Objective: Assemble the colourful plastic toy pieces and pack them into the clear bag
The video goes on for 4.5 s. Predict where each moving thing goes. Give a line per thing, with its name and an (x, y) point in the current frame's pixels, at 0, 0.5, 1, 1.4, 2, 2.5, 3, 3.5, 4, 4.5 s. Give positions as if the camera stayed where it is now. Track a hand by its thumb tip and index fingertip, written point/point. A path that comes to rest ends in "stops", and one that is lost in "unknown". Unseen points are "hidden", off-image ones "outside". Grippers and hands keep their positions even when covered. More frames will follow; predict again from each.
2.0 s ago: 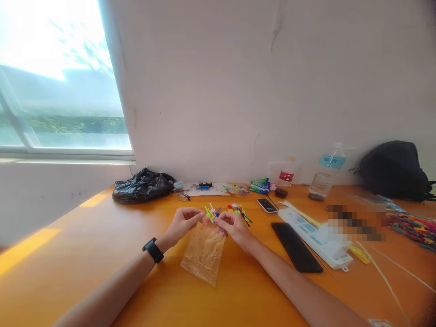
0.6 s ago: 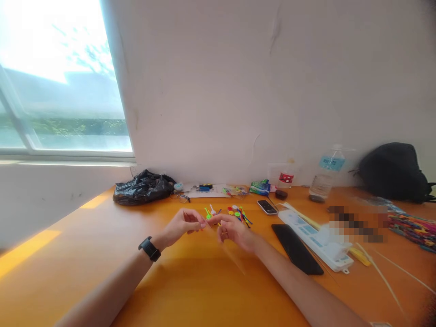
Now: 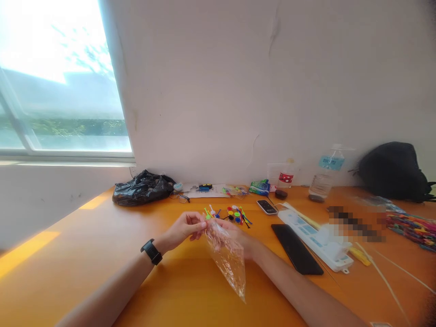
clear plastic bag: (228, 257) (221, 254) (206, 214) (203, 222) (204, 226) (195, 218) stops
black plastic toy piece: hidden hidden hidden hidden hidden hidden hidden (220, 224) (219, 225) (225, 208)
left hand: (208, 224)/(202, 230) (207, 221)/(204, 230) (185, 198)/(198, 200) (193, 203)/(203, 204) (221, 255)/(222, 215) (203, 223)/(208, 202) (199, 218)/(194, 200) stops
right hand: (213, 230)/(206, 229) (222, 221)/(222, 229) (228, 205)/(229, 209) (227, 213)/(210, 215) (231, 212)/(205, 222) (234, 202)/(217, 214) (219, 229)/(225, 231) (220, 224)/(223, 230) (224, 224)/(219, 225) (228, 207)/(225, 208)

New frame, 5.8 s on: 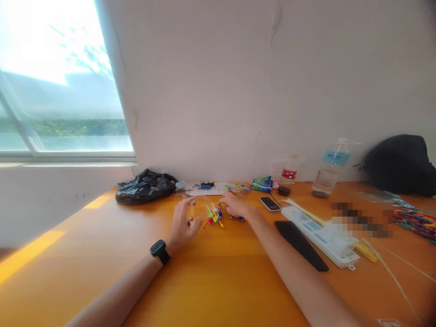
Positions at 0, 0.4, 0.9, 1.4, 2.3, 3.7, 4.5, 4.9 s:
blue plastic toy piece: (220, 214) (222, 208) (214, 193) (197, 215) (189, 219) stops
right hand: (227, 209)/(218, 207) (228, 205)/(224, 206) (223, 187)/(218, 190) (208, 206)/(205, 210) (227, 219)/(229, 220) (199, 196)/(198, 200) (215, 215)/(214, 215) (217, 206)/(214, 204)

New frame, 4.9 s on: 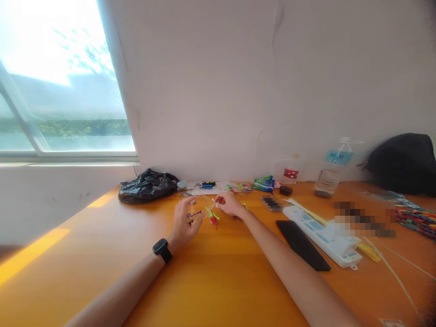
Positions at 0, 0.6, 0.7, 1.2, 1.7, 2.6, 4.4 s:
clear plastic bag: (193, 213) (194, 213) (194, 212) (194, 213) (194, 214) (204, 220) hidden
white plastic toy piece: (215, 204) (215, 190) (213, 198) (202, 208) (194, 216) hidden hidden
left hand: (201, 214)/(197, 200) (200, 214)/(198, 199) (200, 214)/(198, 199) (201, 215)/(198, 200) (201, 213)/(197, 199) (204, 229)/(203, 207) unknown
right hand: (218, 206)/(215, 204) (219, 186)/(217, 184) (214, 192)/(211, 192) (203, 209)/(196, 215) (211, 187)/(206, 183) (218, 210)/(217, 207) (197, 212)/(196, 215)

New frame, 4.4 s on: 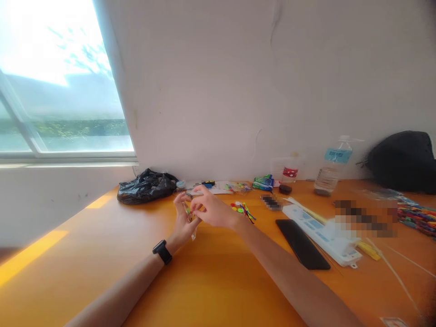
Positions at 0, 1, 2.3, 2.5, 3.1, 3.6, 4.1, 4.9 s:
clear plastic bag: hidden (217, 212) (206, 212) (204, 214) (202, 227) (202, 232) (215, 252) (220, 252)
black plastic toy piece: hidden (222, 213) (211, 215) (209, 217) (209, 230) (210, 237) (225, 257) (230, 258)
blue plastic toy piece: hidden hidden hidden hidden (203, 230) (203, 238) (217, 257) (221, 258)
yellow plastic toy piece: hidden (220, 213) hidden hidden (207, 229) (208, 236) (222, 255) (226, 257)
lime green plastic toy piece: hidden (209, 215) (201, 207) (199, 210) (194, 228) (193, 235) (205, 251) (209, 254)
red plastic toy piece: hidden (214, 215) hidden hidden (199, 224) (199, 231) (212, 247) (215, 249)
right hand: (196, 212)/(195, 215) (210, 196)/(214, 197) (204, 201)/(206, 202) (204, 204)/(207, 203) (208, 204)/(205, 189) (212, 212)/(207, 204) (227, 223)/(225, 216) (232, 219)/(229, 225)

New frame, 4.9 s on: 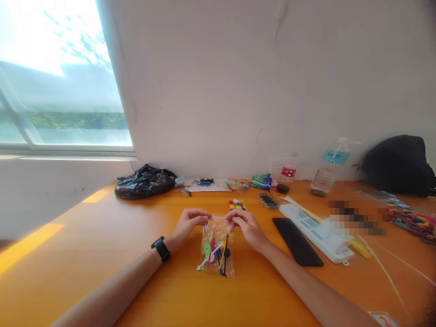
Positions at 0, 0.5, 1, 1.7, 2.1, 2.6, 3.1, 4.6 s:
left hand: (209, 217)/(211, 219) (213, 220)/(213, 218) (211, 219)/(212, 221) (214, 221)/(215, 215) (216, 223)/(212, 225) (213, 221)/(211, 224) (216, 224)/(215, 222) (217, 224)/(218, 224)
right hand: (231, 216)/(227, 222) (225, 220)/(225, 216) (229, 218)/(225, 218) (223, 221)/(222, 223) (224, 220)/(224, 222) (229, 221)/(224, 221) (224, 221)/(223, 221) (221, 225)/(221, 231)

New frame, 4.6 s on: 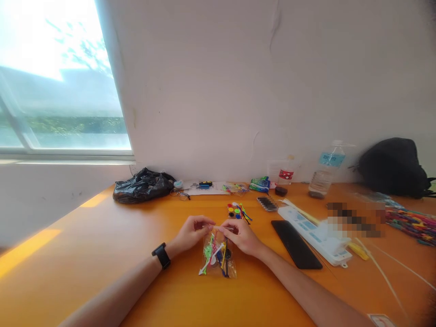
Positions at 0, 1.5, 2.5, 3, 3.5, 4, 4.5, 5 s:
clear plastic bag: (218, 253) (216, 264) (213, 253) (216, 255) (211, 263) (210, 263) (210, 263) (215, 263)
black plastic toy piece: (228, 255) (227, 268) (224, 256) (226, 258) (221, 262) (220, 262) (220, 263) (224, 262)
blue plastic toy piece: (219, 256) (217, 266) (216, 256) (217, 258) (213, 261) (212, 262) (211, 263) (216, 263)
yellow plastic toy piece: (224, 255) (222, 263) (220, 253) (221, 254) (217, 259) (216, 259) (216, 258) (220, 259)
white plastic toy piece: (215, 257) (211, 266) (210, 256) (211, 258) (207, 263) (205, 263) (206, 263) (209, 264)
lime green plastic toy piece: (208, 252) (207, 257) (205, 250) (206, 252) (201, 256) (200, 256) (201, 255) (204, 257)
left hand: (215, 227)/(217, 227) (218, 233)/(213, 238) (212, 223)/(206, 232) (214, 224)/(209, 233) (215, 232)/(212, 239) stops

